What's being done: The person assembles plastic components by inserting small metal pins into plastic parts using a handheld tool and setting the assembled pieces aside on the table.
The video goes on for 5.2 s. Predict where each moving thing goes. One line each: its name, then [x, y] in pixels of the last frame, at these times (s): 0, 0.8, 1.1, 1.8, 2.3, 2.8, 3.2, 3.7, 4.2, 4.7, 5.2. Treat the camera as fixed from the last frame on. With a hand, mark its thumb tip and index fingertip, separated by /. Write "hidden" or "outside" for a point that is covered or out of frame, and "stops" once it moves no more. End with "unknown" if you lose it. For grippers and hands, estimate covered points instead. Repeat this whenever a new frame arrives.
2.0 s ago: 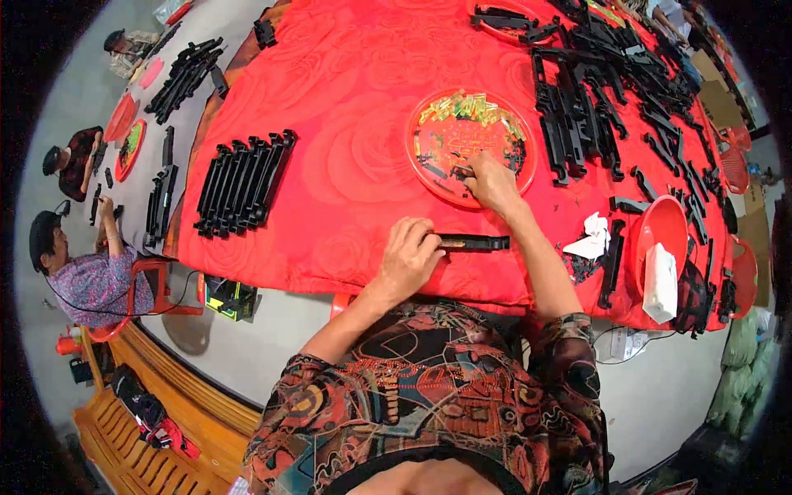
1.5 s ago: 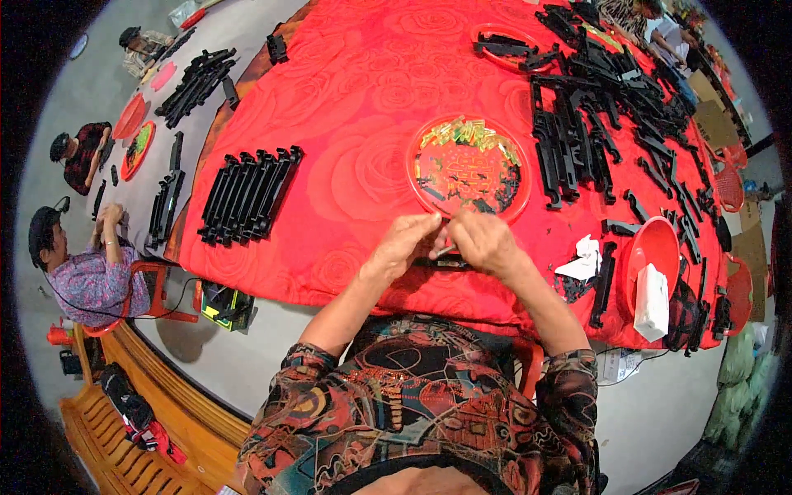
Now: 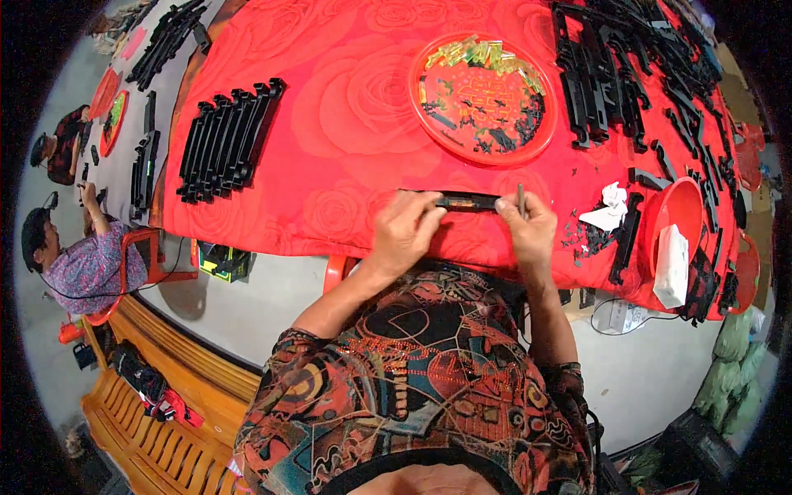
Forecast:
long black plastic part: [458, 202] [446, 204] [452, 202] [465, 201] [466, 204] [465, 202] [463, 200] [474, 202] stops
thin metal hand tool: [521, 202] [489, 199] [483, 191] [480, 193] [472, 195] [471, 193] [471, 192] [540, 194] [510, 201] [503, 202] [497, 202]
left hand: [438, 211]/[437, 201] [425, 211]/[423, 194] [444, 201]/[436, 189] [447, 204]/[435, 188] [446, 207]/[432, 192] [448, 205]/[430, 189] [450, 205]/[432, 189] [450, 203]/[430, 188] [462, 205]/[432, 189] stops
right hand: [497, 202]/[500, 207] [471, 202]/[484, 208] [470, 201]/[485, 202] [468, 201]/[480, 203] [466, 201]/[478, 204] [466, 198]/[479, 201] [468, 197]/[479, 201] [538, 180]/[529, 185] [497, 200]/[502, 196] [493, 201]/[498, 204] [490, 202]/[497, 204]

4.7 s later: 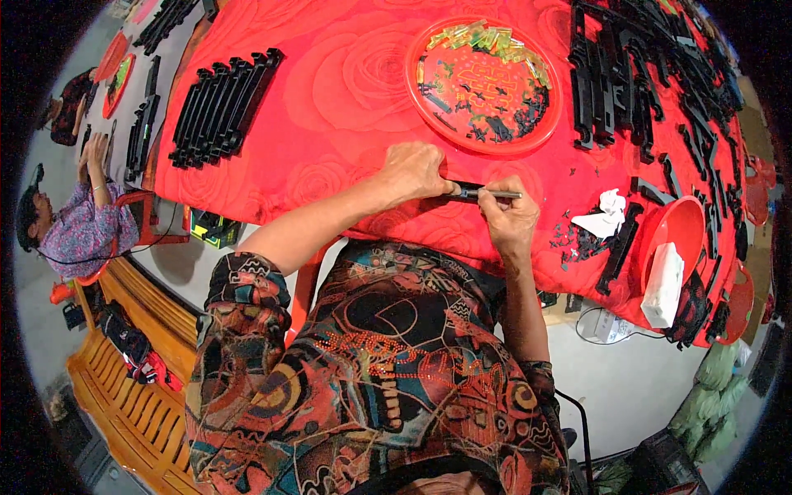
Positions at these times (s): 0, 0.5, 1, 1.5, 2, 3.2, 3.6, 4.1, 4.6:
long black plastic part: [462, 191] [461, 189] [453, 193] [372, 173] [281, 101] [251, 93] stops
long black plastic part: [582, 104] [582, 104] [582, 104] [582, 104] [582, 104] [582, 95] [582, 120] [465, 189] [464, 179]
thin metal hand tool: [493, 193] [486, 192] [505, 192] [510, 202] [488, 206] hidden hidden hidden [516, 136]
left hand: [452, 192]/[425, 174] [455, 191]/[428, 175] [454, 202]/[437, 173] [363, 196]/[348, 182] [292, 122]/[271, 120] [310, 89]/[290, 87] [412, 97]/[391, 86] [433, 192]/[435, 152] [432, 183]/[440, 155]
right hand: [482, 190]/[487, 195] [478, 191]/[486, 194] [492, 187]/[498, 187] [505, 195]/[510, 195] [480, 200]/[485, 202] [572, 133]/[592, 138] [602, 171]/[596, 168] [511, 194]/[507, 197] [505, 134]/[512, 131]

